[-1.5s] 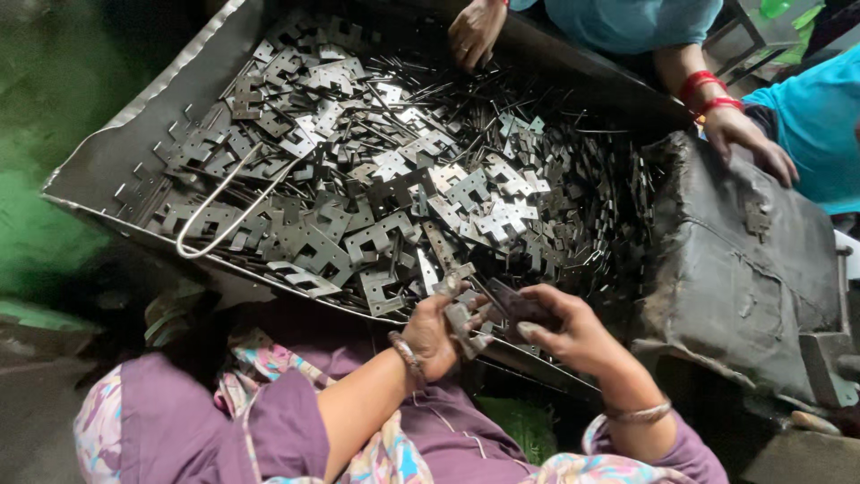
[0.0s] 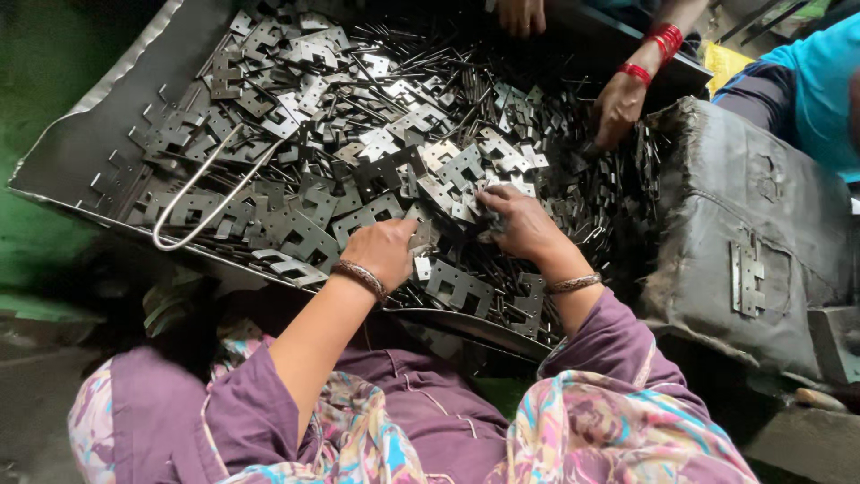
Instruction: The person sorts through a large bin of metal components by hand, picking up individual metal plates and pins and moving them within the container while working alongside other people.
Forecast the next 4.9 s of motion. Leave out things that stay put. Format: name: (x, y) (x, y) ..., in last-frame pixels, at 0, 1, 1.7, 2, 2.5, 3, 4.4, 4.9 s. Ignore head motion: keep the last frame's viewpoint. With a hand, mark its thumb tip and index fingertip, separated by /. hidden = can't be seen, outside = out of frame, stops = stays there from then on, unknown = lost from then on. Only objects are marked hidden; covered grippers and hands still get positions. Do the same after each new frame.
notched metal hinge plates: hidden (564, 248) (614, 232) (773, 255) (760, 300) (760, 300) hidden hidden
notched metal hinge plates: hidden hidden hidden hidden hidden (236, 207) (423, 294) (473, 276)
left hand: (406, 246)/(412, 232) (408, 239)/(415, 224) (387, 297)/(390, 274) (381, 299)/(377, 271) (374, 274)/(369, 265) (320, 228)/(317, 173) (445, 283)/(447, 264) (470, 298)/(466, 282)
right hand: (492, 232)/(475, 192) (573, 275)/(571, 248) (625, 266)/(635, 230) (744, 274)/(765, 254) (476, 245)/(467, 199) (526, 269)/(512, 249) (543, 307)/(522, 296) (488, 313)/(481, 272)

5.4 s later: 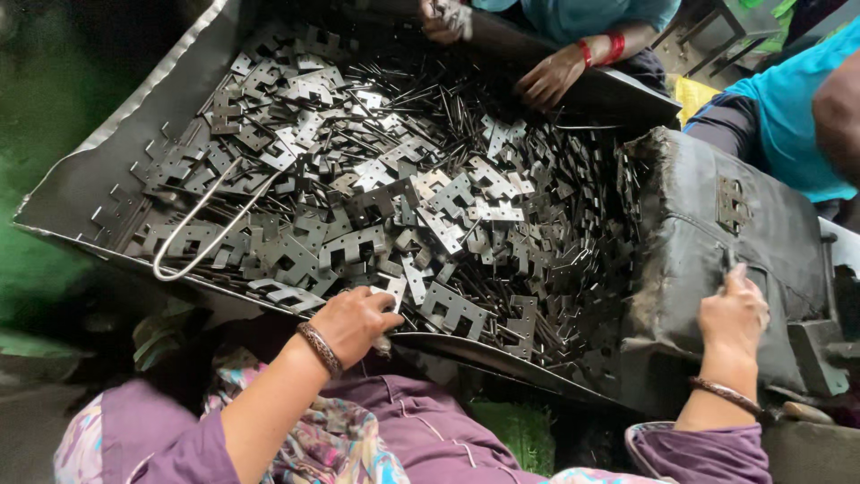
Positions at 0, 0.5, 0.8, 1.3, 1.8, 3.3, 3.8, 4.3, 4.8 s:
notched metal hinge plates: (731, 263) (723, 283) (723, 283) (723, 283) (723, 283) hidden hidden hidden hidden
notched metal hinge plate: (388, 292) (313, 203) (390, 278) (305, 254) (435, 281) (746, 291) (746, 291) hidden hidden
notched metal hinge plate: hidden (523, 238) (539, 252) (548, 258) (447, 284) (754, 296) (754, 296) (754, 296) hidden
notched metal hinge plates: hidden hidden hidden hidden hidden (507, 271) (477, 208) (417, 306) (745, 244)
left hand: (383, 322)/(395, 317) (319, 243)/(307, 207) (394, 294)/(400, 271) (323, 242)/(329, 238) (443, 283)/(454, 279) (376, 311)/(375, 310) (331, 282)/(335, 273) (403, 282)/(426, 282) (406, 294)/(421, 286)
right hand: (729, 283)/(754, 263) (515, 259)/(518, 234) (540, 253)/(540, 237) (569, 271)/(570, 248) (477, 314)/(477, 278) (512, 284)/(500, 256) (495, 229)/(491, 210) (440, 345)/(435, 304) (727, 273)/(746, 248)

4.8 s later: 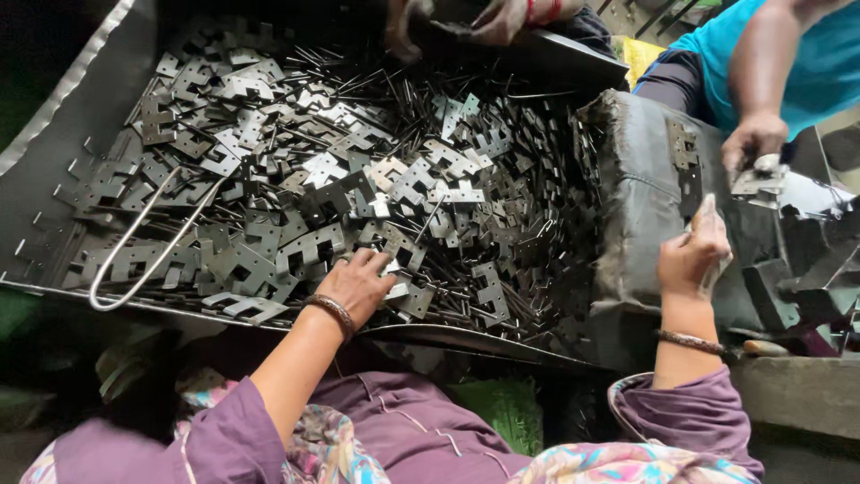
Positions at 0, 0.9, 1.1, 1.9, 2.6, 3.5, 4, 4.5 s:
notched metal hinge plate: hidden (279, 251) (393, 285) (414, 279) hidden hidden hidden hidden
notched metal hinge plate: hidden (504, 232) (511, 245) (425, 292) (698, 224) (698, 251) hidden hidden
notched metal hinge plates: hidden hidden hidden hidden hidden hidden (209, 213) (292, 284)
left hand: (372, 289)/(386, 279) (295, 254)/(308, 233) (391, 305)/(397, 286) (424, 277)/(431, 266) (417, 306)/(428, 292) (358, 262)/(372, 217) (245, 245)/(226, 233) (308, 261)/(328, 239)
right hand: (683, 227)/(697, 200) (518, 235)/(521, 220) (529, 246)/(530, 228) (443, 324)/(434, 279) (665, 241)/(680, 213) (563, 220)/(552, 201) (464, 214)/(426, 208) (425, 242)/(410, 219)

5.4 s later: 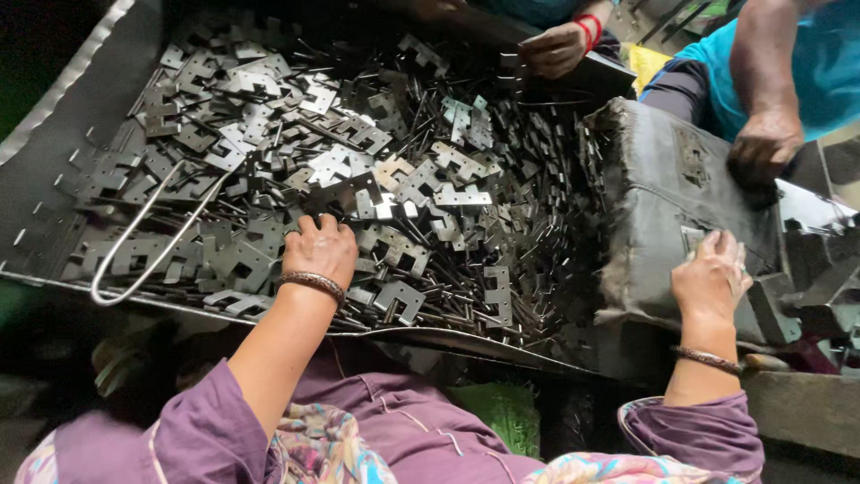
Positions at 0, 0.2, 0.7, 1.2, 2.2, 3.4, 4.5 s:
notched metal hinge plates: (699, 243) (713, 272) (713, 272) (713, 272) (713, 272) hidden hidden
notched metal hinge plate: hidden hidden (263, 253) (361, 299) hidden hidden hidden
notched metal hinge plates: hidden hidden (505, 246) (517, 254) (543, 248) (702, 240) hidden
notched metal hinge plates: hidden hidden hidden hidden hidden (520, 242) (483, 260)
left hand: (334, 243)/(334, 225) (303, 230)/(296, 227) (293, 265)/(291, 216) (346, 300)/(358, 291) (360, 281)/(365, 265) (341, 290)/(344, 290) (354, 258)/(352, 247)
right hand: (689, 257)/(708, 232) (559, 236)/(573, 213) (503, 259)/(510, 233) (533, 257)/(536, 236) (559, 268)/(559, 238) (533, 255)/(524, 226) (490, 277)/(483, 243)

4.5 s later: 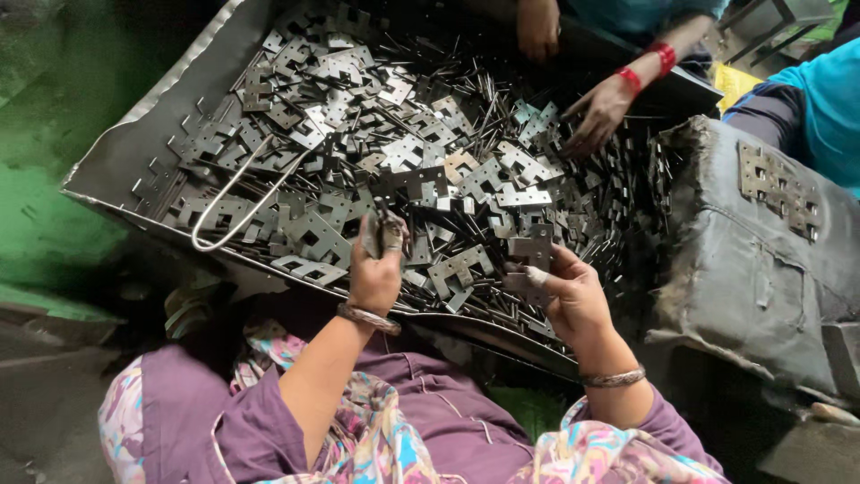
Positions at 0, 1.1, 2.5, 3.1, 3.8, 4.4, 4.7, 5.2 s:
notched metal hinge plates: (531, 258) (776, 275) hidden hidden hidden hidden hidden hidden
notched metal hinge plates: hidden hidden hidden hidden (534, 203) (465, 257) (784, 223) (769, 279)
left hand: (407, 238)/(407, 227) (432, 284)/(435, 259) (373, 267)/(371, 254) (371, 255)/(364, 251) (374, 250)/(378, 227) (427, 275)/(415, 236) (376, 251)/(377, 240) (364, 251)/(348, 220)
right hand: (535, 275)/(533, 241) (755, 275)/(769, 252) (596, 237)/(583, 219) (515, 236)/(521, 195) (555, 191)/(553, 173) (507, 271)/(503, 224) (742, 258)/(773, 217) (539, 277)/(537, 248)

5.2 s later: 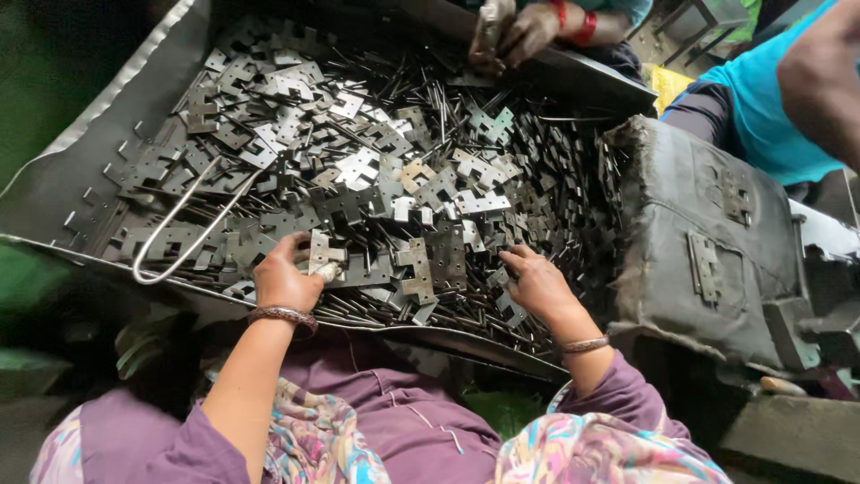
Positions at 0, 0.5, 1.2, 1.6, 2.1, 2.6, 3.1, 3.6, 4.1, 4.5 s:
notched metal hinge plate: (324, 254) (260, 247) (342, 264) (317, 274) (467, 279) (717, 249) (708, 266) hidden hidden hidden
notched metal hinge plate: hidden (452, 244) (472, 252) (471, 259) (477, 280) (720, 249) (716, 266) hidden hidden hidden
notched metal hinge plate: hidden hidden hidden hidden hidden hidden hidden (393, 273) (374, 263) (298, 260)
notched metal hinge plate: hidden hidden hidden hidden hidden hidden hidden hidden (470, 287) (516, 275)
left hand: (330, 270)/(311, 240) (321, 285)/(314, 225) (339, 262)/(333, 259) (351, 250)/(355, 235) (424, 317)/(420, 278) (324, 291)/(335, 261) (336, 308)/(348, 261) (361, 274)/(375, 249) (380, 261)/(383, 248) (258, 222)/(273, 204)
right hand: (507, 280)/(502, 252) (462, 245)/(452, 204) (492, 263)/(493, 239) (488, 266)/(485, 234) (501, 291)/(491, 254) (733, 262)/(754, 235) (447, 255)/(437, 205) (548, 227)/(544, 207) (482, 301)/(469, 282) (524, 295)/(512, 283)

